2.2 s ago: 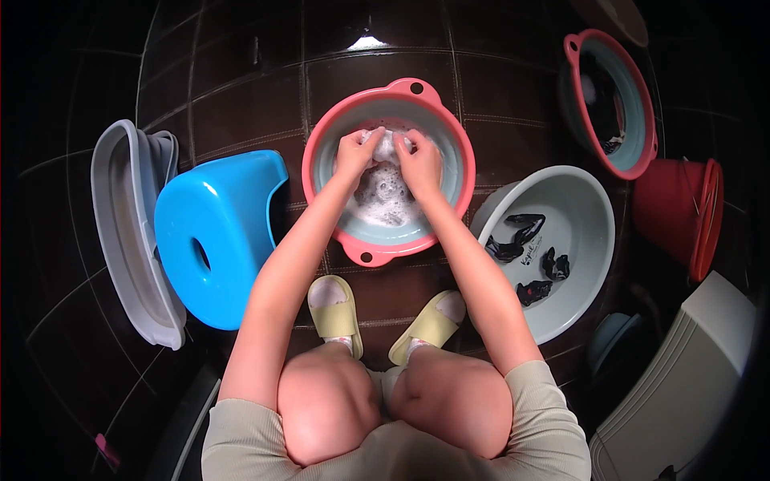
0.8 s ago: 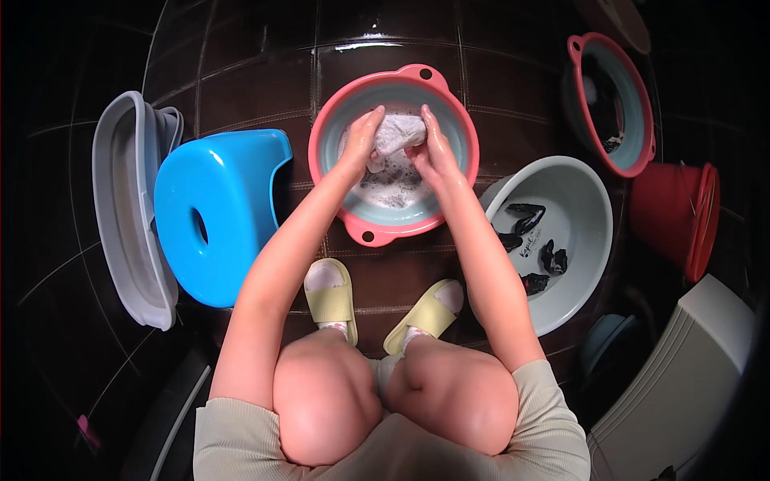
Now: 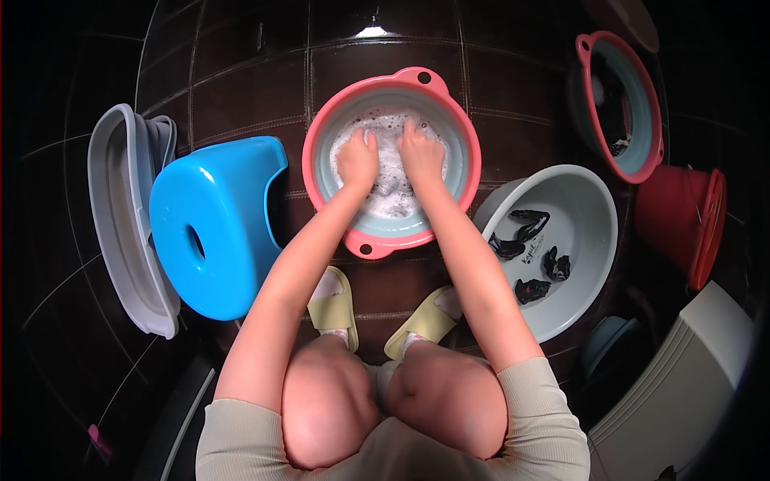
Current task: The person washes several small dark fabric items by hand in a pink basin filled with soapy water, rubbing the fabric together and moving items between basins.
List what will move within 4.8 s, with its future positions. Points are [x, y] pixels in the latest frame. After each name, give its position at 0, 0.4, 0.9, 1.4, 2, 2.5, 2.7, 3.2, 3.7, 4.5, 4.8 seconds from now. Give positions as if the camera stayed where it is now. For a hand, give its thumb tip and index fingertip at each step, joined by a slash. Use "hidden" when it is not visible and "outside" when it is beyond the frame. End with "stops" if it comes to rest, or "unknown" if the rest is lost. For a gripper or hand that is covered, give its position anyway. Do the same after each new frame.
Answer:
white sock: [389, 154] [376, 159] [379, 176] [395, 173] [420, 156] [427, 142] [414, 151] [390, 152] [396, 172] [393, 140] [401, 155]
left hand: [374, 135]/[366, 136] [370, 116]/[383, 128] [381, 121]/[397, 138] [392, 130]/[401, 150] [371, 155]/[363, 155] [405, 167]/[405, 151] [380, 149]/[376, 149] [379, 143]/[364, 145] [391, 131]/[402, 143] [366, 115]/[363, 122] [387, 158]/[390, 145]
right hand: [403, 139]/[414, 133] [372, 135]/[382, 149] [377, 139]/[376, 162] [397, 138]/[390, 157] [453, 122]/[443, 124] [462, 111]/[452, 103] [442, 119]/[432, 122] [403, 144]/[414, 145] [392, 118]/[393, 134] [421, 126]/[422, 134] [417, 159]/[412, 147]

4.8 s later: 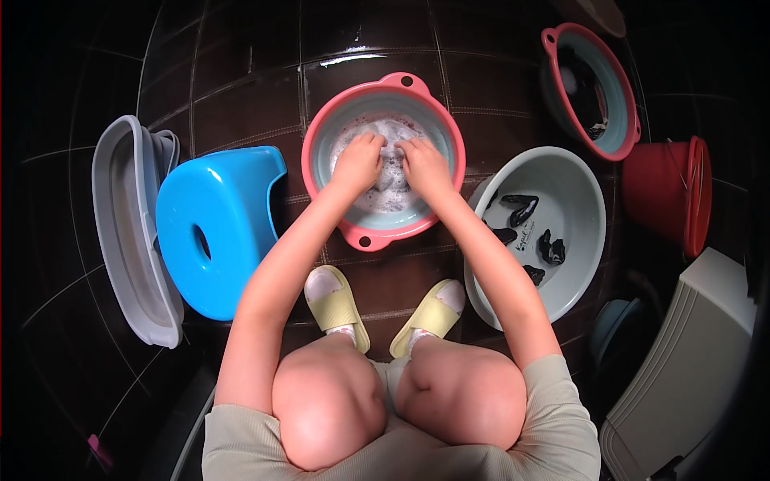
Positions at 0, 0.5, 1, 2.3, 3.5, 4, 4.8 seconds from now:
white sock: [391, 154] [387, 144] [386, 147] hidden [378, 142] stops
left hand: [378, 158]/[380, 146] [369, 144]/[362, 145] [372, 142]/[362, 145] [394, 131]/[407, 139] [355, 125]/[359, 131] [364, 112]/[379, 120] [358, 140]/[347, 136]
right hand: [407, 157]/[400, 146] [404, 136]/[406, 144] [395, 145]/[405, 143] [395, 123]/[395, 138] [398, 135]/[405, 141] [372, 125]/[367, 137] [406, 133]/[404, 135]

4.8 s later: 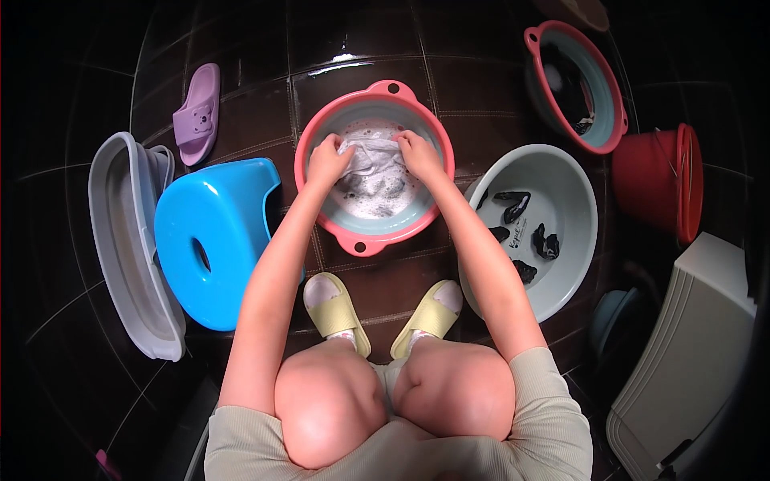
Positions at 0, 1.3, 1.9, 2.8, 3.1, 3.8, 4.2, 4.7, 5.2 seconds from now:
white sock: [372, 153] [378, 155] [376, 154] [373, 163] [381, 156] [379, 157] [387, 164] [400, 173] [401, 169]
left hand: [352, 148]/[341, 145] [355, 135]/[354, 146] [359, 158]/[358, 155] [366, 148]/[362, 151] [369, 143]/[363, 149] [366, 142]/[357, 150] [382, 134]/[394, 149] [390, 133]/[404, 149] [396, 144]/[406, 160]
right hand: [398, 139]/[397, 141] [399, 134]/[397, 141] [396, 157]/[402, 158] [386, 154]/[391, 156] [390, 146]/[394, 147] [385, 146]/[394, 142] [387, 136]/[385, 149] [398, 131]/[393, 145] [409, 141]/[405, 149]

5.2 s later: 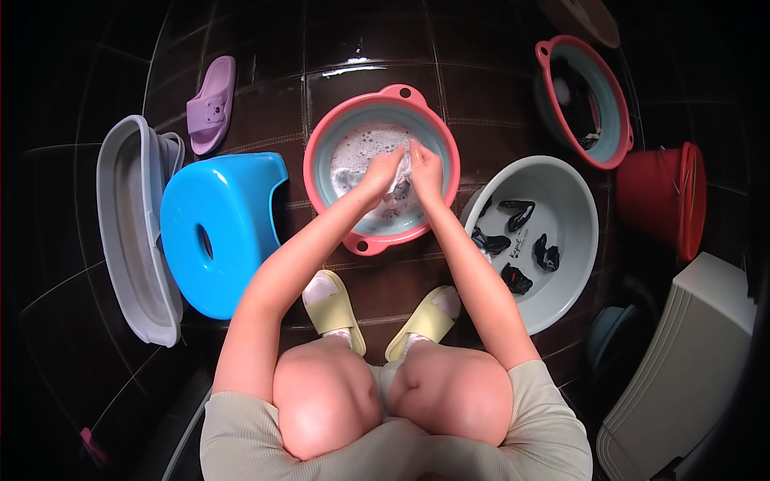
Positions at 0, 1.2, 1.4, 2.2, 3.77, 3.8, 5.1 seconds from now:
white sock: [402, 172] [380, 161] [375, 164] [375, 156] [378, 166] [381, 162] [394, 162]
left hand: [398, 146]/[407, 164] [361, 161]/[362, 160] [362, 162]/[356, 162] [382, 139]/[393, 146] [366, 158]/[362, 148] [366, 160]/[360, 151] [391, 153]/[398, 167]
right hand: [411, 144]/[407, 152] [393, 159]/[396, 160] [383, 168]/[396, 160] [375, 146]/[376, 153] [400, 173]/[397, 162] [400, 172]/[398, 162] [404, 127]/[402, 148]

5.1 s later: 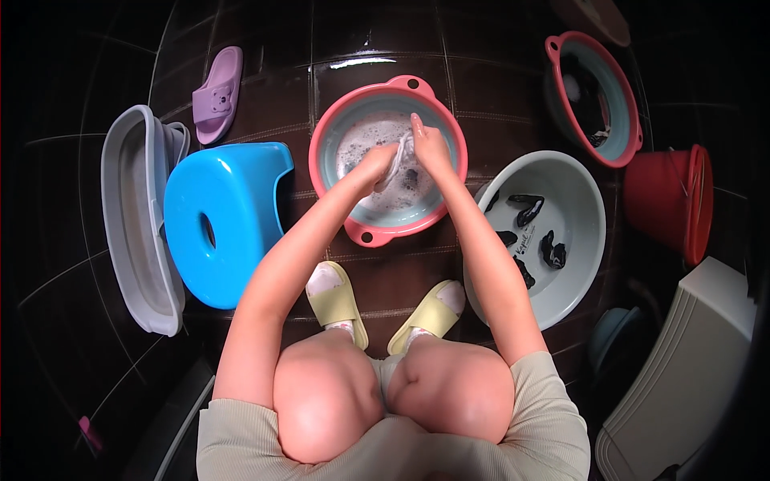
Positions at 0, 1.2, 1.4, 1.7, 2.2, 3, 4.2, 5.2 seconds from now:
white sock: [401, 154] [408, 161] [409, 162] [383, 149] [388, 149] [396, 166] [400, 154] [393, 158]
left hand: [398, 144]/[404, 159] [389, 133]/[396, 152] [401, 157]/[403, 177] [365, 166]/[363, 133] [384, 171]/[383, 144] [377, 150]/[381, 141] [396, 170]/[396, 174] [384, 148]/[384, 153]
right hand: [411, 118]/[409, 140] [392, 138]/[383, 154] [422, 127]/[420, 148] [404, 153]/[404, 142] [393, 150]/[394, 148] [410, 170]/[405, 157] [397, 154]/[396, 148] [394, 159]/[386, 158]

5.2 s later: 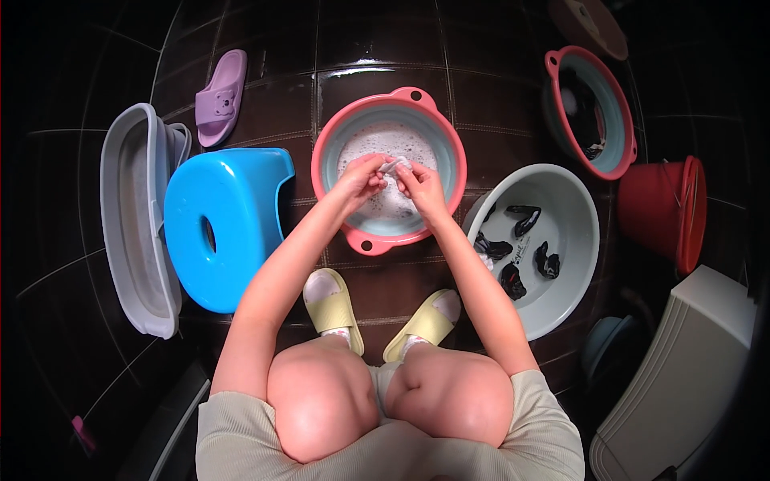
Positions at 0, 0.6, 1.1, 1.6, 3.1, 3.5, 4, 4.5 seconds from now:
white sock: [395, 168] [415, 176] [402, 170] [512, 198] [523, 224] stops
dark gray sock: hidden hidden hidden hidden [381, 181] [391, 169] [401, 165] [396, 162]
left hand: [386, 158]/[386, 163] [406, 196]/[412, 194] [394, 178]/[389, 162] [500, 205]/[503, 191] [360, 190]/[369, 175] [368, 164]/[377, 159] [375, 176]/[370, 163] [366, 162]/[362, 155]
right hand: [396, 170]/[388, 168] [406, 173]/[408, 187] [415, 168]/[411, 164] [520, 205]/[518, 193] [390, 189]/[391, 179] [414, 159]/[402, 147] [437, 157]/[427, 149] [440, 153]/[432, 145]

